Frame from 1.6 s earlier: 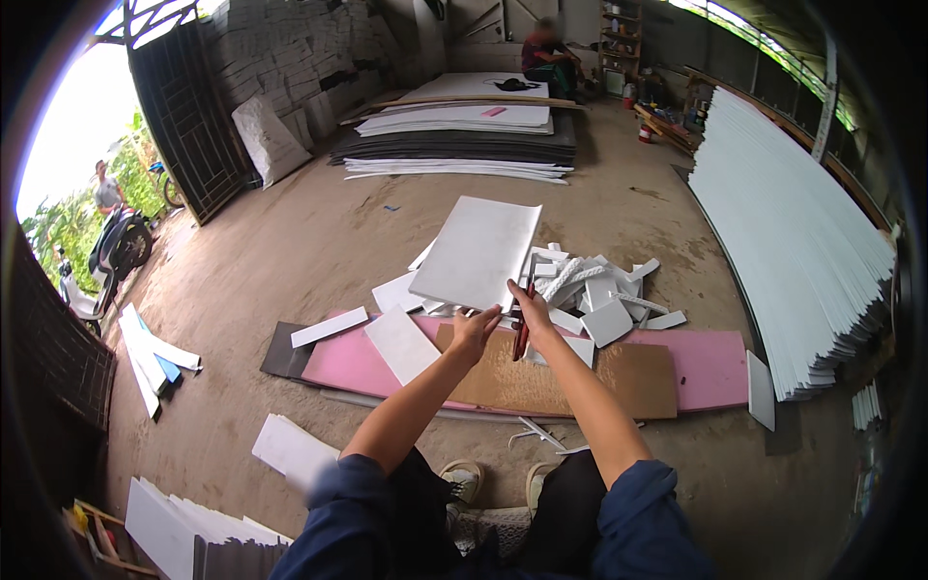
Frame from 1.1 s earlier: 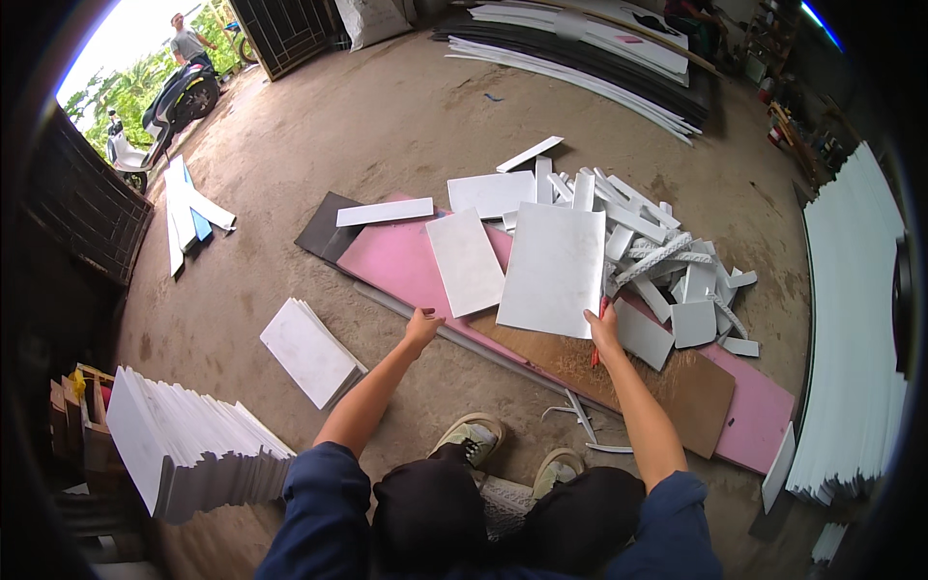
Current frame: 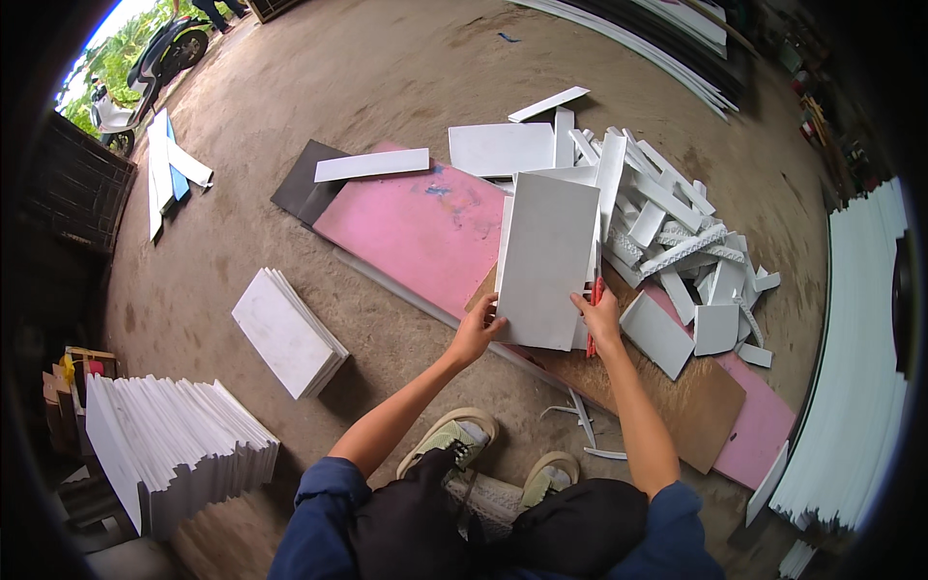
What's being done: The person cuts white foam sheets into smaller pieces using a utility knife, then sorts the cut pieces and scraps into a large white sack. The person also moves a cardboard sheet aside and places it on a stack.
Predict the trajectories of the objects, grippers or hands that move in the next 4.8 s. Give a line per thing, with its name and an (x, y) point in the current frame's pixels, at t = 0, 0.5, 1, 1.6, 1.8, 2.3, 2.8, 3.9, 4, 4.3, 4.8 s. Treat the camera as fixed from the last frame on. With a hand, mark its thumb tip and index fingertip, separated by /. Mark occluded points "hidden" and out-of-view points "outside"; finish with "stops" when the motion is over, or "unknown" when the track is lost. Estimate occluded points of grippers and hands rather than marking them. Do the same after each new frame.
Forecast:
white foam sheet: (587, 268) (574, 269) (568, 280) stops
rectangular off-white template board: (548, 261) (536, 272) (527, 281) stops
red utility knife: (594, 312) (599, 285) (597, 294) (584, 294) (584, 293) (586, 292) (581, 290) (582, 262) (582, 265) (570, 338) (563, 392)
left hand: (505, 316)/(501, 296) (503, 329)/(494, 291) (495, 330)/(487, 295) (496, 311)/(490, 274) stops
right hand: (571, 295)/(583, 289) (580, 284)/(599, 274) (589, 292)/(597, 283) (567, 301)/(572, 295) (568, 300)/(571, 291) (570, 300)/(573, 290) (564, 297)/(570, 292) (571, 244)/(569, 256) (571, 249)/(568, 260) (569, 322)/(572, 327) (557, 395)/(568, 397)

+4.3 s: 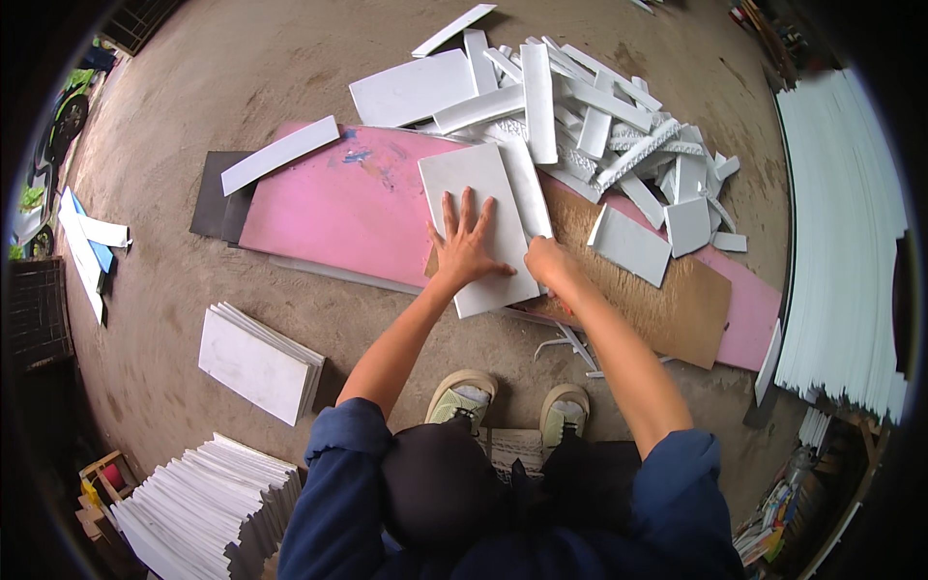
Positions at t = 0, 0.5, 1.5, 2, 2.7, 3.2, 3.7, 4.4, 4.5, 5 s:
white foam sheet: (528, 215) (528, 215) (528, 215) (528, 215) (528, 215) (537, 218) (639, 235) (613, 276) (591, 278) (574, 298)
rectangular off-white template board: (477, 228) (477, 228) (477, 228) (477, 228) (477, 228) (484, 227) (417, 222) (409, 209) stops
red utility knife: (542, 273) (551, 328) (524, 205) (534, 256) (545, 327) (561, 245) (666, 216) (668, 250) (653, 264) (628, 262)
right hand: (537, 256)/(542, 260) (546, 334)/(556, 332) (510, 187)/(514, 190) (541, 305)/(543, 303) (548, 327)/(553, 330) (547, 232)/(564, 229) (664, 218)/(676, 206) (672, 242)/(685, 226) (653, 248)/(663, 239) (627, 251)/(638, 247)

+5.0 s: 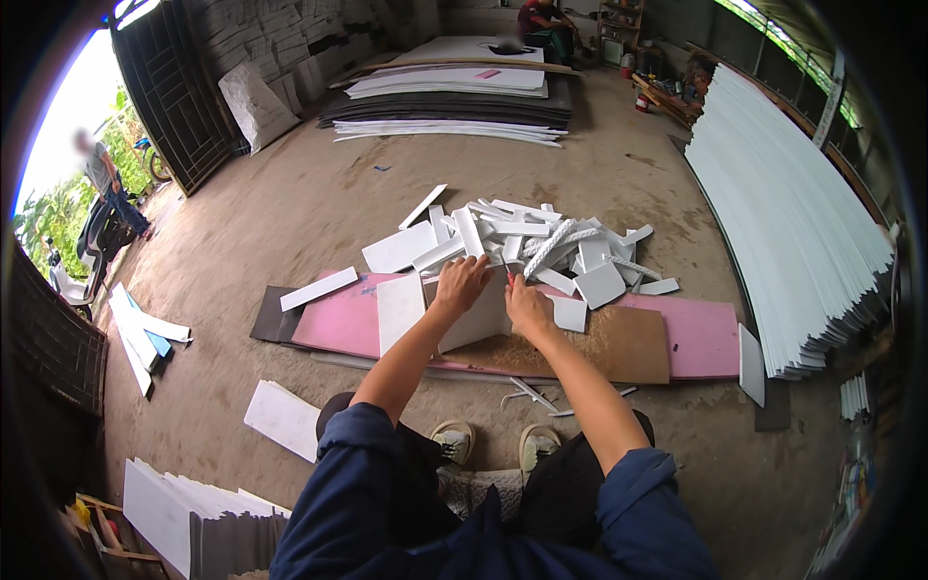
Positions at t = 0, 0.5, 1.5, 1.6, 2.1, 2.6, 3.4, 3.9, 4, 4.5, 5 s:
white foam sheet: (473, 310) (473, 308) (472, 306) (469, 307) (468, 305) (465, 303) (462, 302) (466, 299) (466, 298) (464, 291) (466, 284)
red utility knife: (513, 296) (509, 291) (514, 322) (515, 324) (512, 325) (507, 320) (505, 337) (509, 344) (510, 346) (502, 345) (504, 363)
left hand: (492, 274)/(485, 262) (494, 271)/(487, 260) (483, 277)/(483, 268) (487, 280)/(485, 269) (498, 282)/(487, 271) (496, 285)/(486, 273) (497, 289)/(486, 277) (500, 289)/(490, 277) stops
right hand: (507, 287)/(518, 286) (506, 292)/(516, 293) (505, 299)/(509, 302) (506, 302)/(509, 304) (506, 313)/(507, 316) (498, 310)/(501, 305) (497, 322)/(502, 322) (500, 328)/(504, 331) (502, 330)/(505, 334) (498, 344)/(504, 343) (495, 359)/(502, 354)

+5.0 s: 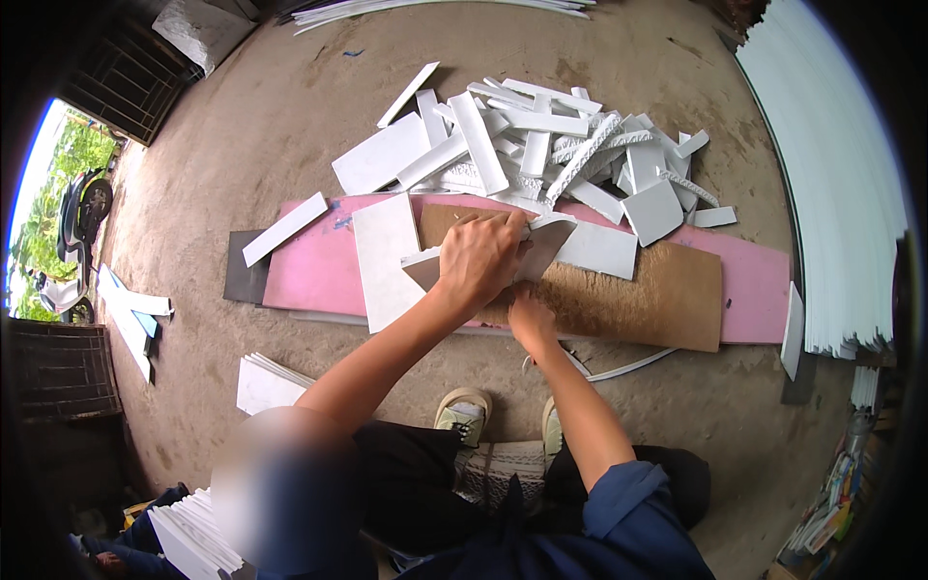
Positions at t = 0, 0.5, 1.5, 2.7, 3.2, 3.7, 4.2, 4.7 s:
white foam sheet: (471, 264) (473, 292) (432, 242) (298, 315) (276, 398) stops
red utility knife: (526, 319) (572, 329) (654, 272) (495, 269) (495, 269) (495, 269) (505, 267) (501, 247)
long textured white foam strip: hidden hidden (600, 193) (521, 167) stops
left hand: (529, 247)/(515, 227) (523, 261)/(514, 238) (328, 220)/(342, 219) (320, 366)/(303, 351) (313, 430)/(299, 433) (304, 404)/(288, 422) (346, 339)/(309, 328) (405, 305)/(365, 301)
right hand: (513, 304)/(523, 295) (567, 318)/(572, 322) (628, 241)/(634, 245) (363, 318)/(364, 296) (322, 387)/(315, 363) (322, 384)/(313, 360) (479, 254)/(480, 236) (528, 273)/(530, 247)

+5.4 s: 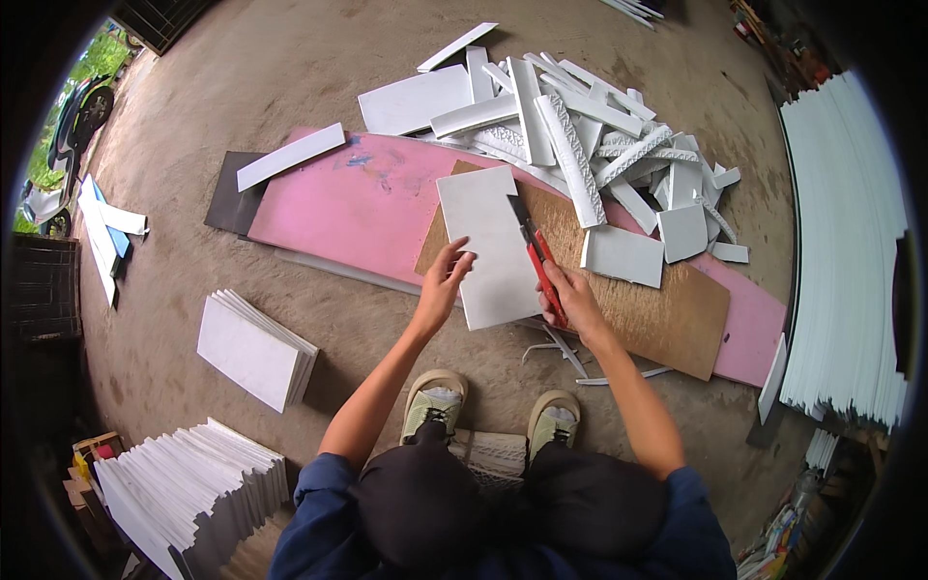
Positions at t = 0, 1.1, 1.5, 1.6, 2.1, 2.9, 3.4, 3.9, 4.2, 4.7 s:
red utility knife: (539, 264) (503, 282) (492, 240) (495, 240) (504, 238) stops
left hand: (471, 260)/(465, 242) (483, 246)/(466, 232) (479, 237)/(458, 210) (479, 242)/(455, 208) (421, 331)/(359, 275) (132, 436)/(141, 430) (74, 171)/(83, 171) (113, 62)/(117, 65) (124, 52)/(128, 55) outside
right hand: (546, 265)/(540, 289) (525, 300)/(523, 258) (515, 260)/(511, 240) (516, 259)/(515, 240) (607, 293)/(600, 287) outside/(431, 19) outside outside outside outside

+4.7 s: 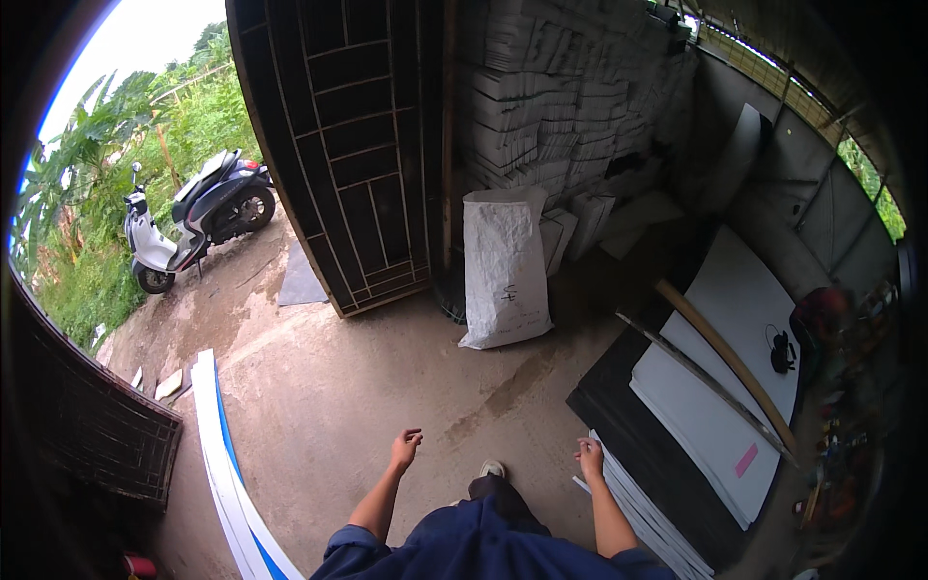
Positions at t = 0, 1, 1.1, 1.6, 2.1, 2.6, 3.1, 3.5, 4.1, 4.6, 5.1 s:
large white sack: (505, 268) (509, 253) (509, 252) (550, 270) (645, 406) outside outside outside hidden hidden hidden
left hand: (419, 434)/(419, 429) (472, 217)/(457, 215) (472, 217)/(458, 217) (505, 219)/(503, 221) (667, 325)/(662, 325) (724, 537)/(722, 533) outside unknown
right hand: (583, 441)/(579, 440) (539, 223)/(549, 229) (541, 224)/(549, 229) (587, 273)/(593, 277) (674, 491)/(682, 492) outside unknown

